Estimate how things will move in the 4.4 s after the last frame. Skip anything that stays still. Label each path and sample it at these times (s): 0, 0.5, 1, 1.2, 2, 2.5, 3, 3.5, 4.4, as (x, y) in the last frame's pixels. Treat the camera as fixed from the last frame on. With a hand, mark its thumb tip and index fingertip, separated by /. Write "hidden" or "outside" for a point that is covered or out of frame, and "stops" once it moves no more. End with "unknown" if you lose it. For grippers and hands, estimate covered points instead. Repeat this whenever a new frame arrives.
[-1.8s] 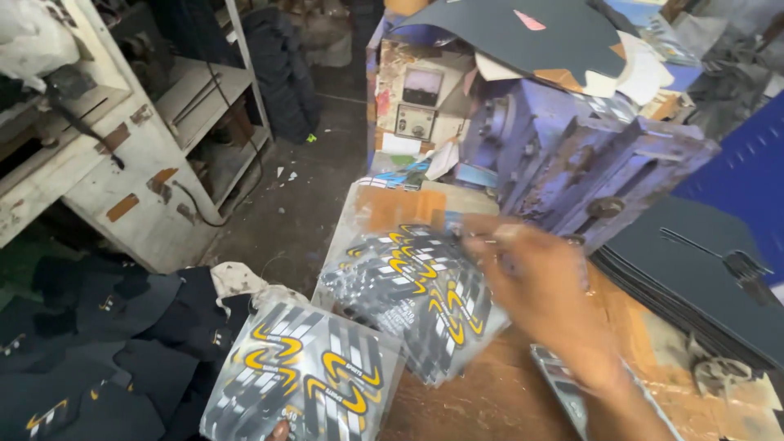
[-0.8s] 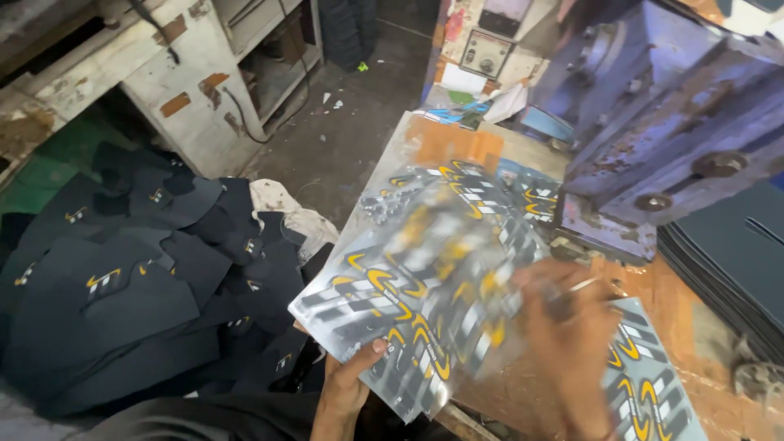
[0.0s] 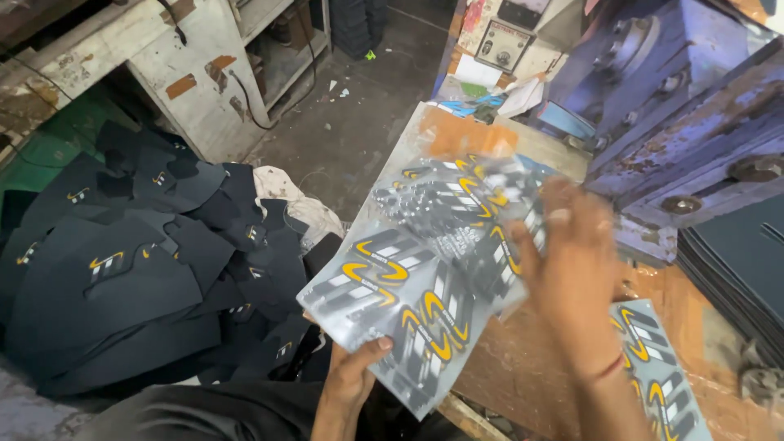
right hand: (509, 236)/(542, 206) (512, 261)/(520, 253) (461, 277)/(476, 257) (541, 217)/(558, 202) (480, 251)/(509, 220) (531, 222)/(557, 201) (518, 249)/(524, 242) (452, 283)/(470, 265) (541, 229)/(560, 211)

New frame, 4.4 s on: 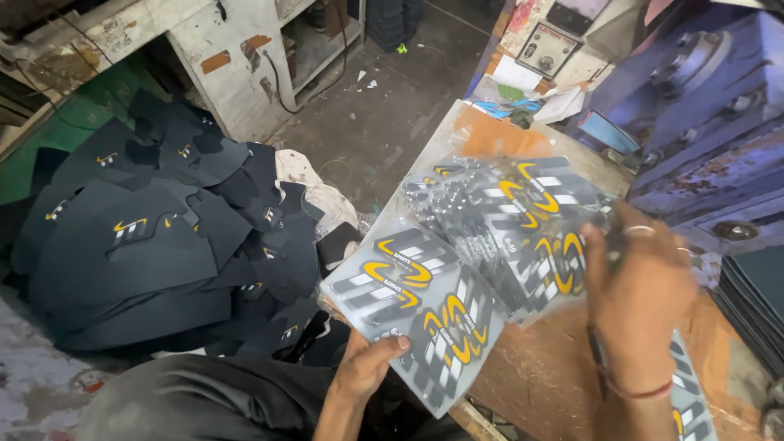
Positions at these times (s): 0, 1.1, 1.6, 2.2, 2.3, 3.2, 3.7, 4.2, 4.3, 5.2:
stack of printed transfer sheets: (414, 309) (413, 315) (419, 319) (425, 316) (417, 316) (412, 315) (419, 317) (424, 316) (420, 324) (423, 315)
left hand: (399, 342)/(402, 296) (409, 343)/(404, 297) (421, 343)/(416, 303) (423, 340)/(418, 305) (421, 338)/(413, 301) (402, 334)/(394, 289) (404, 347)/(396, 297) (423, 341)/(412, 301) (413, 344)/(404, 299) (417, 337)/(406, 289)
right hand: (582, 236)/(603, 219) (533, 266)/(539, 256) (477, 291)/(497, 261) (483, 285)/(502, 262) (510, 277)/(521, 262) (584, 249)/(620, 225) (568, 256)/(576, 252) (485, 304)/(506, 280) (540, 282)/(550, 272) (547, 267)/(582, 243)

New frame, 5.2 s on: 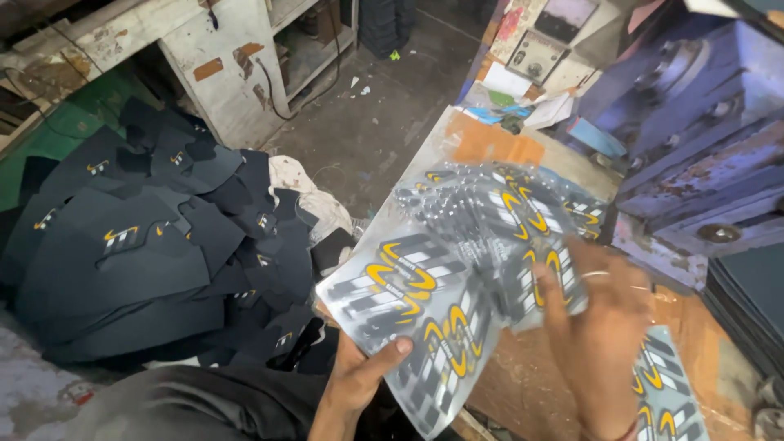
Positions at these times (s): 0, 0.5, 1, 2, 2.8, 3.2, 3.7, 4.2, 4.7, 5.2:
stack of printed transfer sheets: (410, 321) (408, 314) (410, 318) (400, 314) (411, 315) (405, 315) (404, 309) (412, 319) (402, 315) (393, 313)
left hand: (404, 344)/(393, 295) (399, 343)/(386, 292) (408, 339)/(398, 300) (387, 338)/(380, 292) (404, 335)/(397, 300) (392, 334)/(386, 296) (395, 338)/(380, 290) (411, 334)/(400, 302) (392, 331)/(384, 292) (375, 328)/(365, 293)
right hand: (530, 270)/(564, 245) (568, 249)/(600, 226) (477, 287)/(490, 267) (557, 240)/(577, 225) (496, 274)/(524, 248) (564, 233)/(592, 219) (572, 254)/(577, 244) (469, 296)/(483, 268) (584, 217)/(592, 211) (628, 193)/(635, 181)

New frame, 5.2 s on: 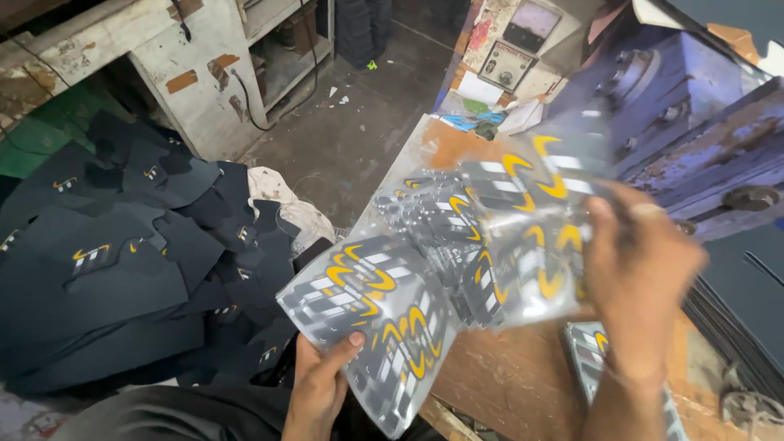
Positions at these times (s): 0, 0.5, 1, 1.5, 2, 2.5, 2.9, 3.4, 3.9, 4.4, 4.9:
left hand: (356, 337)/(346, 302) (368, 336)/(356, 298) (385, 334)/(378, 307) (365, 330)/(359, 305) (370, 335)/(365, 306) (367, 331)/(366, 310) (377, 332)/(375, 312) (372, 327)/(375, 319) (352, 307)/(369, 308) (445, 259)/(418, 214) (461, 259)/(448, 232)
right hand: (594, 201)/(600, 190) (499, 274)/(502, 262) (444, 293)/(459, 274) (487, 286)/(505, 264) (543, 252)/(567, 234) (497, 290)/(504, 280) (448, 297)/(471, 273) (502, 275)/(527, 252) (542, 230)/(572, 206) (547, 249)/(562, 226) (492, 339)/(536, 266)

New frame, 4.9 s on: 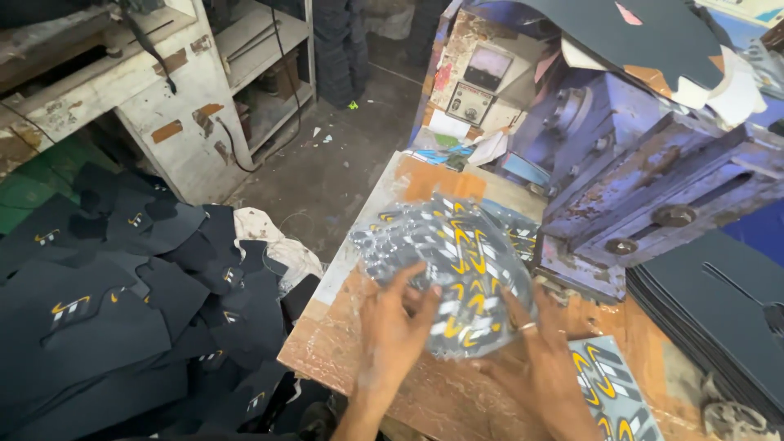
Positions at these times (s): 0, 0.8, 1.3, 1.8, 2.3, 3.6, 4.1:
stack of printed transfer sheets: (606, 394) (606, 394) (606, 394) (618, 431) (631, 429) (397, 351) (391, 342)
left hand: (437, 292)/(424, 267) (447, 313)/(437, 304) (472, 395)/(462, 377) outside/(576, 435) outside/(585, 433) (388, 371)/(397, 340) (384, 366)/(386, 333)
right hand: (475, 367)/(508, 294) (506, 342)/(515, 304) (595, 393)/(616, 363) (638, 438)/(662, 440) (651, 428)/(683, 430) (527, 307)/(526, 301) (437, 325)/(451, 298)

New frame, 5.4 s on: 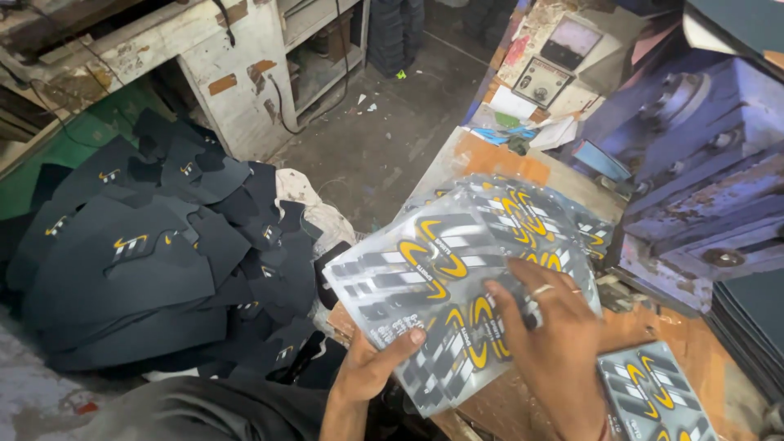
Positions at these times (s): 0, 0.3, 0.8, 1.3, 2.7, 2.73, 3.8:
left hand: (419, 332)/(417, 297) (417, 326)/(414, 294) (405, 337)/(400, 295) (419, 332)/(416, 298) (427, 331)/(423, 299) (426, 330)/(422, 299) (431, 335)/(427, 306)
right hand: (491, 288)/(508, 266) (490, 293)/(500, 267) (491, 288)/(513, 258) (513, 279)/(534, 249) (486, 295)/(499, 276) (497, 295)/(504, 281) (481, 294)/(500, 262)

